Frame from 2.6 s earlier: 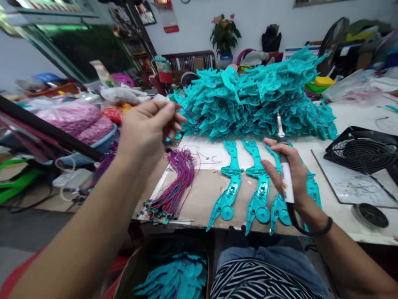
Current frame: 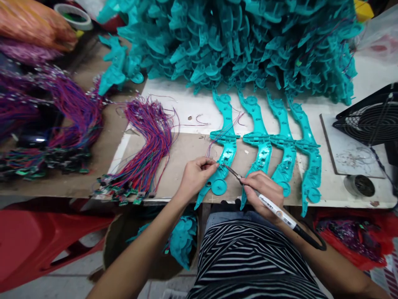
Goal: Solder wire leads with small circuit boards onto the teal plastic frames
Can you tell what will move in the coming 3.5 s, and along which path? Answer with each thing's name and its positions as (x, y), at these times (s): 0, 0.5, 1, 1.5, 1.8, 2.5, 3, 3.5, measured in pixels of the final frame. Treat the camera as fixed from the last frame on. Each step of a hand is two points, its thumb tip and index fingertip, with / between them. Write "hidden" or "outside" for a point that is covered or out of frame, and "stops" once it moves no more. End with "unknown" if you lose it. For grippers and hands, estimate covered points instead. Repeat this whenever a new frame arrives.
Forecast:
white soldering iron: (269, 204) (264, 207) (262, 210) (268, 206) (268, 195) (265, 204) (262, 209) (265, 210)
right hand: (246, 186)/(237, 183) (242, 190)/(233, 185) (242, 192)/(231, 187) (246, 187)/(238, 182) (245, 179)/(238, 171) (242, 187)/(237, 183) (241, 191)/(233, 188) (244, 190)/(237, 188)

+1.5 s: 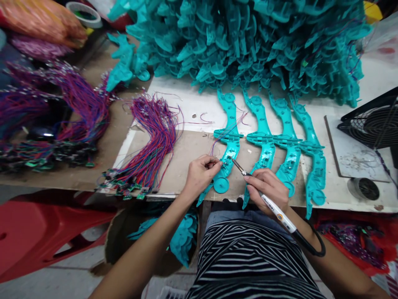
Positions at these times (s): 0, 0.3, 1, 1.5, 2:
white soldering iron: (271, 204) (272, 194) (268, 203) (266, 208) (268, 208)
right hand: (249, 185)/(241, 180) (248, 177)/(242, 168) (246, 185)/(240, 180) (244, 189)/(237, 186) (247, 189)/(240, 186)

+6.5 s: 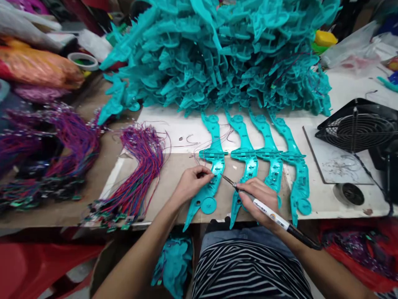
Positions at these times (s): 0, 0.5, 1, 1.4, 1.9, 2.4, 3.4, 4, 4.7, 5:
white soldering iron: (264, 208) (255, 209) (256, 212) (267, 209) (292, 195) (284, 187) (262, 166) stops
wire lead with small circuit board: (199, 159) (199, 160) (199, 161) (199, 161) (199, 160) (196, 171) stops
left hand: (213, 175)/(212, 177) (213, 175)/(212, 177) (212, 175)/(212, 177) (212, 175)/(212, 177) (213, 176)/(212, 175) (199, 164)/(192, 151) (188, 141)/(186, 136) (125, 164)/(130, 166) (110, 189)/(108, 192) (92, 190)/(99, 194)
right hand: (240, 193)/(233, 188) (235, 195)/(227, 189) (236, 197)/(227, 190) (247, 191)/(239, 183) (273, 181)/(269, 172) (266, 174)/(262, 165) (253, 158)/(251, 150) stops

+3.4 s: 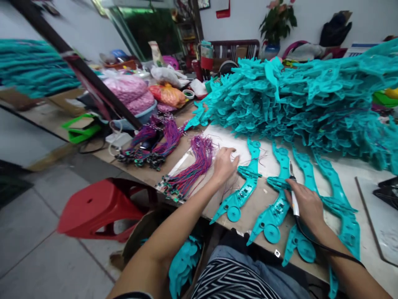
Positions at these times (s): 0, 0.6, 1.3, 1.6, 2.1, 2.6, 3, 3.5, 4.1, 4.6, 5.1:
white soldering iron: (294, 199) (295, 200) (295, 199) (295, 200) (295, 199) (295, 199) (295, 199) (295, 199) (294, 197) (296, 199) (349, 205)
wire lead with small circuit board: hidden hidden hidden (171, 169) (165, 161) (164, 165) (160, 173) (157, 145) (155, 76) (163, 69) (306, 154)
left hand: (235, 156)/(234, 152) (191, 159)/(192, 161) (178, 172)/(175, 173) (171, 168)/(172, 172) (168, 155)/(165, 162) (164, 169)/(162, 166) (164, 175)/(154, 176) (152, 135)/(153, 141) (139, 53)/(138, 64) (156, 53)/(155, 66) (310, 147)/(295, 164)
right hand: (286, 189)/(285, 180) (287, 189)/(287, 180) (287, 190)/(286, 180) (287, 190)/(286, 180) (286, 190)/(287, 180) (285, 190)/(286, 180) (286, 190)/(286, 180) (286, 189)/(286, 181) (285, 188)/(285, 181) (287, 186)/(287, 180) (308, 197)/(321, 169)

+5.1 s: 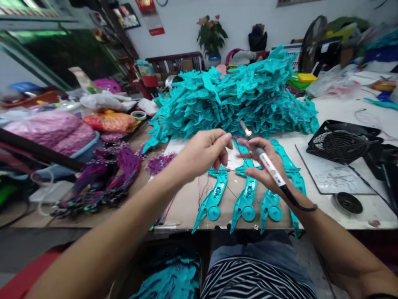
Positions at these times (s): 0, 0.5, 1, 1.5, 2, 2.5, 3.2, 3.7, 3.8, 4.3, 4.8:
white soldering iron: (267, 164) (273, 149) (277, 196) (270, 201) (268, 202) (267, 196) (261, 193) (286, 206) (286, 207) (284, 210) (290, 208)
wire lead with small circuit board: (233, 140) (243, 164) (236, 177) (237, 177) (238, 179) (240, 181) (237, 179) (240, 177) stops
left hand: (232, 134)/(228, 149) (242, 176)/(241, 185) (239, 179)/(239, 185) (238, 182)/(240, 186) (237, 185)/(241, 189) (249, 193)/(250, 193) (245, 188)/(241, 190) (246, 184)/(244, 187) stops
right hand: (241, 170)/(249, 146) (257, 148)/(252, 144) (257, 195)/(255, 185) (253, 193)/(254, 183) (250, 195)/(251, 185) (250, 189)/(250, 179) (252, 187)/(245, 180) (267, 195)/(262, 194) (267, 195)/(261, 195) (265, 197)/(259, 197) (270, 195)/(263, 193)

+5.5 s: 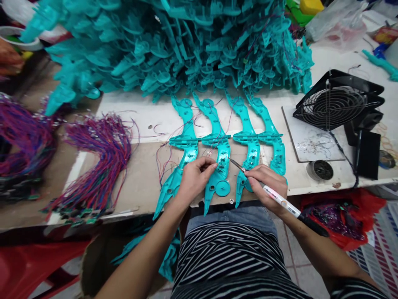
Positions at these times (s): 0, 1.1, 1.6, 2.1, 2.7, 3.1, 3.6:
white soldering iron: (274, 194) (265, 204) (266, 201) (279, 184) (265, 168) (260, 162) (261, 164)
teal plastic frame: (221, 145) (221, 145) (221, 145) (221, 145) (223, 146) (224, 140) (180, 149)
left hand: (217, 165)/(216, 166) (216, 168)/(215, 172) (215, 167)/(215, 172) (208, 159)/(207, 152) (224, 158)/(214, 145) (229, 155)/(221, 138) (189, 165)/(183, 147)
right hand: (249, 178)/(243, 177) (241, 187)/(234, 186) (242, 186)/(235, 184) (257, 166)/(251, 157) (250, 156)/(247, 147) (247, 153)/(246, 141) (247, 156)/(245, 143)

